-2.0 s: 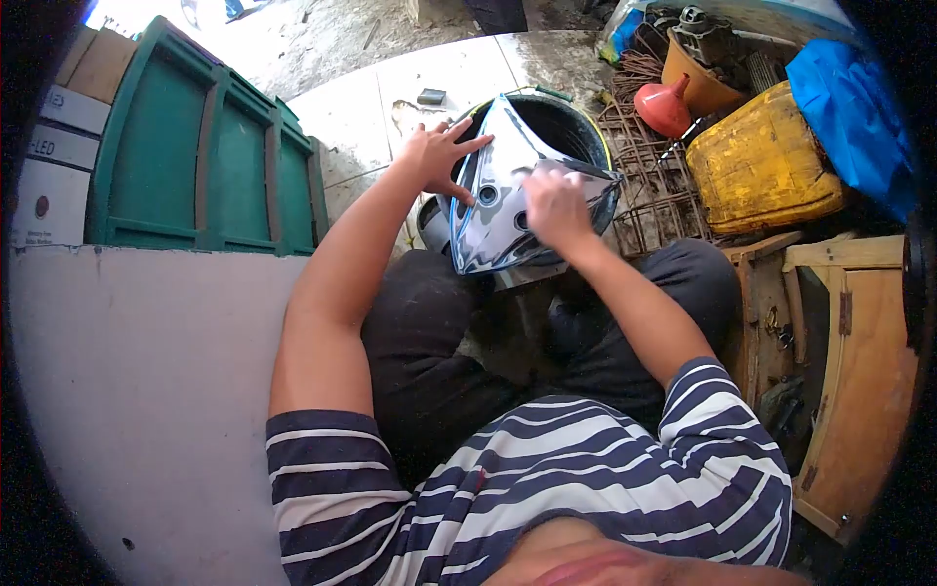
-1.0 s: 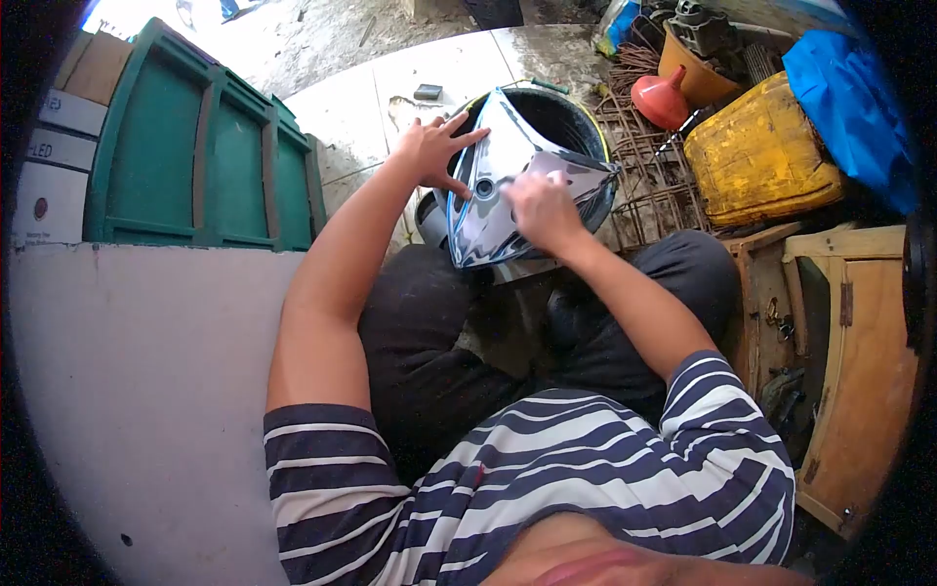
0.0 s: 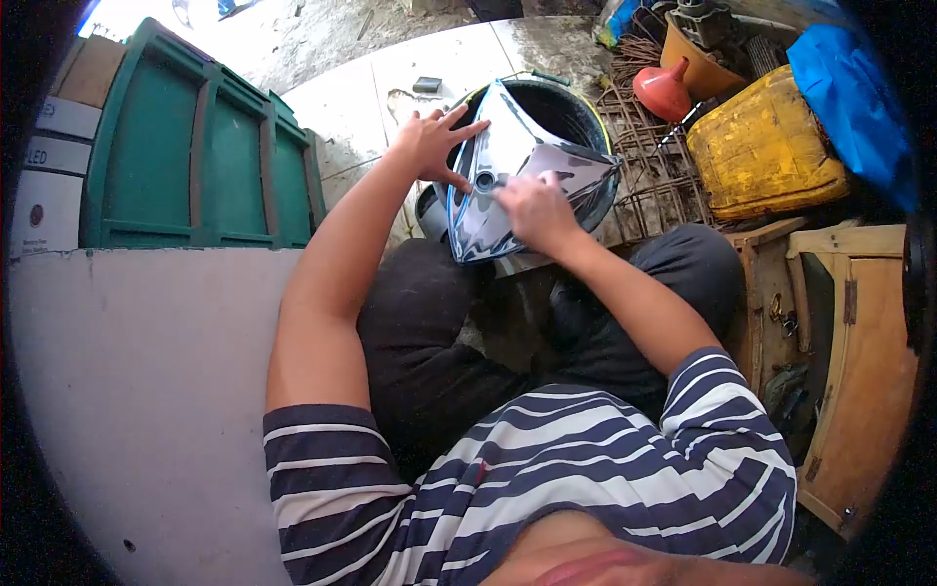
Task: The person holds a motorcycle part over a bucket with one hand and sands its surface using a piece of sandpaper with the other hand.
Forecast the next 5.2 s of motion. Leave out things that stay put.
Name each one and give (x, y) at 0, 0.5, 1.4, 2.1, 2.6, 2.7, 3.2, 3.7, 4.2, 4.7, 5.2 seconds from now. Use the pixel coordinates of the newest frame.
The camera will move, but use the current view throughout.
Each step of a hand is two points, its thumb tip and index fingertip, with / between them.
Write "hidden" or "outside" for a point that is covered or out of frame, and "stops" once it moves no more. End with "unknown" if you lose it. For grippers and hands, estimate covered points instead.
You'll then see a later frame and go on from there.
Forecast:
small gray piece of sandpaper: (517, 185) (545, 154) (533, 165) (529, 143) (510, 177) (516, 166) (515, 174) (517, 165) (503, 187) (521, 160) (505, 185)
right hand: (508, 200)/(500, 199) (530, 176)/(517, 168) (521, 186)/(505, 178) (533, 170)/(523, 153) (504, 221)/(499, 187) (512, 203)/(509, 168) (509, 212)/(507, 180) (517, 200)/(509, 169) (516, 224)/(495, 196) (531, 192)/(514, 165) (516, 220)/(494, 193)

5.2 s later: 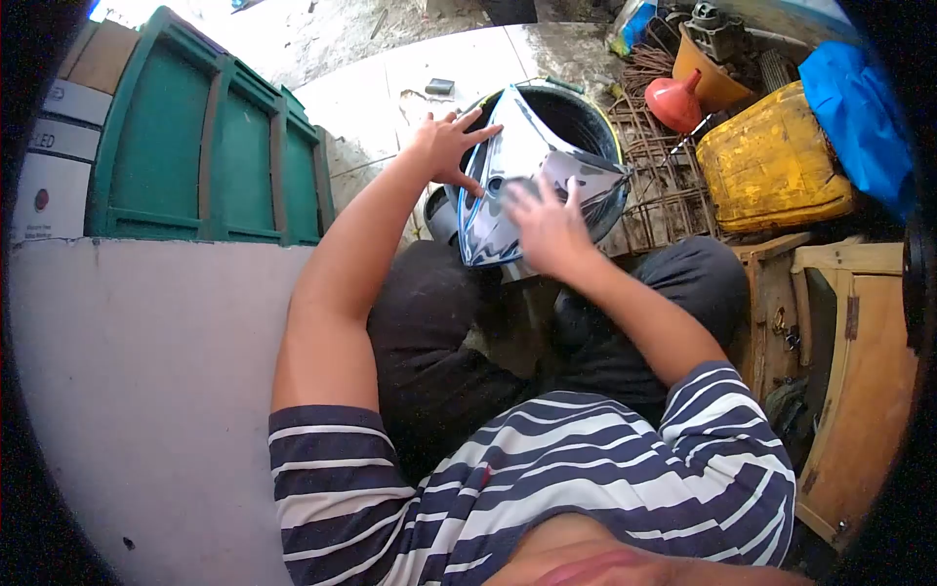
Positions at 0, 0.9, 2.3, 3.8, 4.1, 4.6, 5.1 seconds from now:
small gray piece of sandpaper: (517, 190) (533, 162) (527, 177) (507, 198) (529, 168) (507, 195) (532, 164)
right hand: (526, 226)/(505, 199) (538, 205)/(527, 164) (535, 218)/(518, 182) (526, 238)/(500, 201) (538, 213)/(516, 176) (527, 231)/(501, 196) (541, 198)/(523, 167)

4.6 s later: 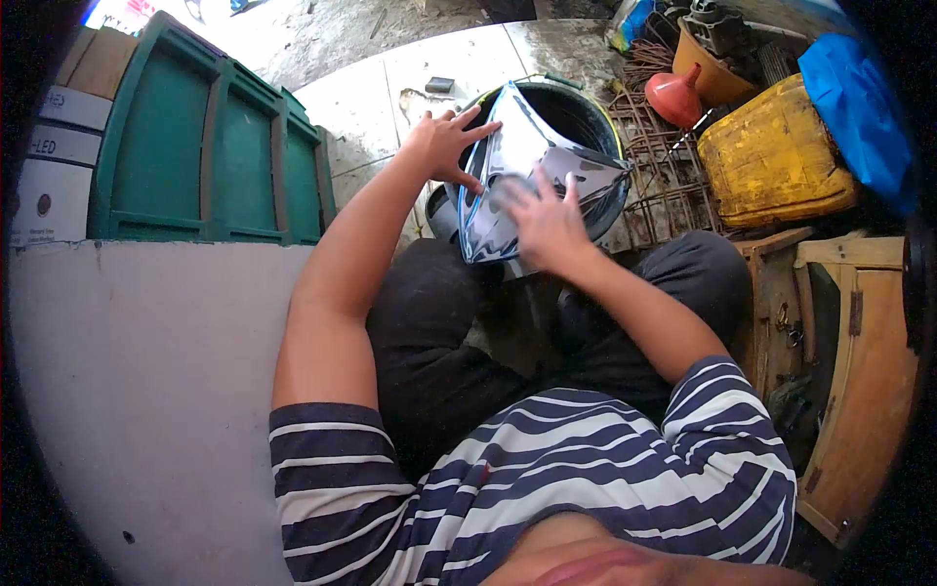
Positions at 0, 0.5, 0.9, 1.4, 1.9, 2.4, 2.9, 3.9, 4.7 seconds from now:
small gray piece of sandpaper: (507, 192) (531, 161) (521, 174) (520, 171) (523, 171) (514, 178) (537, 158) (533, 164) (517, 182)
right hand: (528, 228)/(501, 194) (541, 195)/(523, 163) (534, 209)/(514, 178) (532, 204)/(512, 176) (534, 205)/(515, 174) (527, 210)/(507, 183) (542, 188)/(527, 162) (523, 188)/(526, 164) (501, 222)/(509, 186)

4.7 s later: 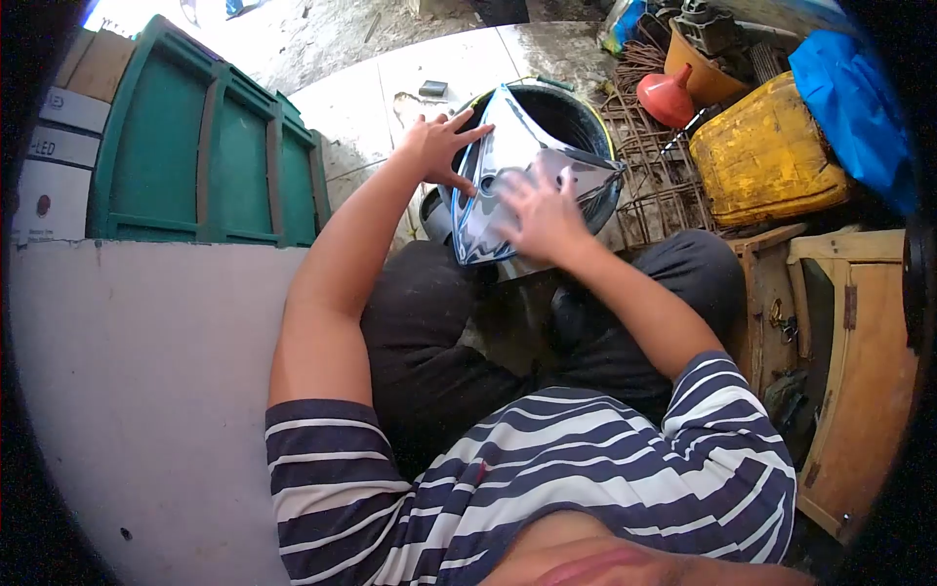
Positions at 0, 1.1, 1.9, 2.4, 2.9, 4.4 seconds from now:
small gray piece of sandpaper: (509, 183) (500, 197) (510, 178) (523, 166) (502, 194) (512, 176)
right hand: (494, 223)/(501, 188) (492, 236)/(495, 197) (498, 218)/(503, 183) (510, 203)/(512, 170) (493, 236)/(492, 200) (502, 218)/(501, 183)

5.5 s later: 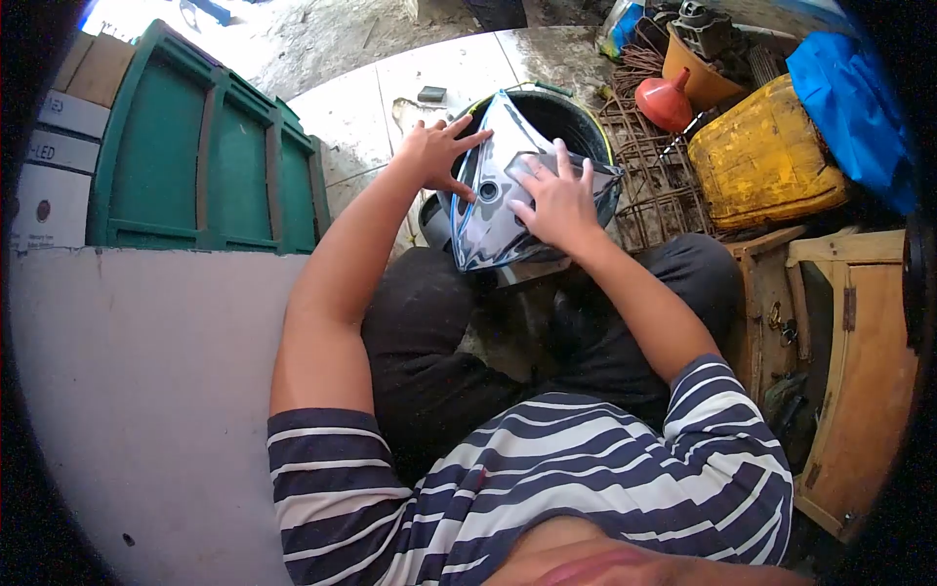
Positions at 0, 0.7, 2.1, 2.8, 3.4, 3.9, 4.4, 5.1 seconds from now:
small gray piece of sandpaper: (524, 167) (524, 168) (512, 184) (512, 184) (525, 166) (501, 196) (522, 166) (521, 169)
right hand: (504, 212)/(509, 177) (509, 209)/(515, 172) (501, 227)/(502, 186) (500, 230)/(503, 190) (508, 214)/(513, 172) (493, 244)/(493, 202) (511, 209)/(517, 169) (508, 212)/(512, 174)

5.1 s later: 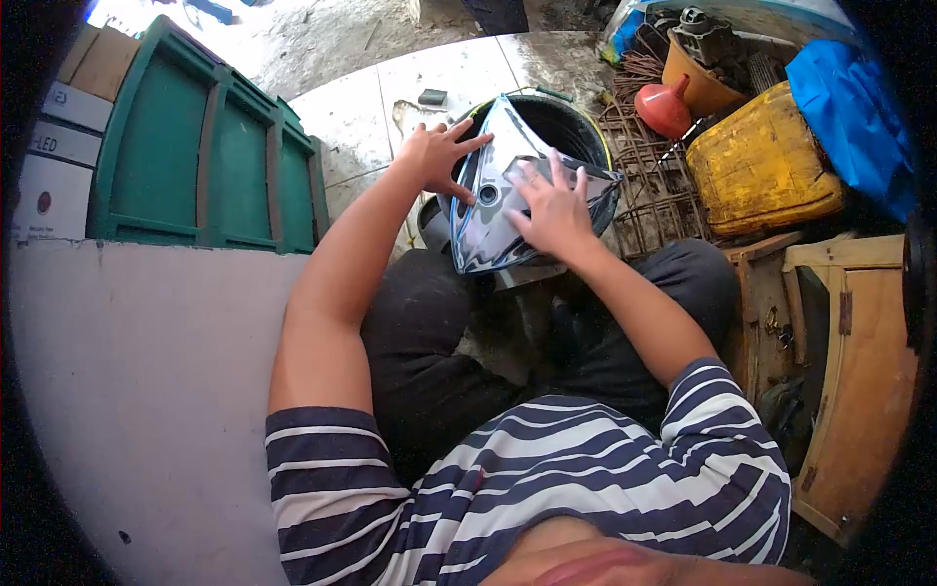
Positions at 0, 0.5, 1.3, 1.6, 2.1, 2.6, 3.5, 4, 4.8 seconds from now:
small gray piece of sandpaper: (521, 173) (503, 196) (515, 180) (509, 184) (517, 178) (519, 174) (524, 168) (499, 201) (507, 188)
right hand: (507, 216)/(512, 177) (494, 243)/(495, 205) (500, 224)/(504, 185) stops

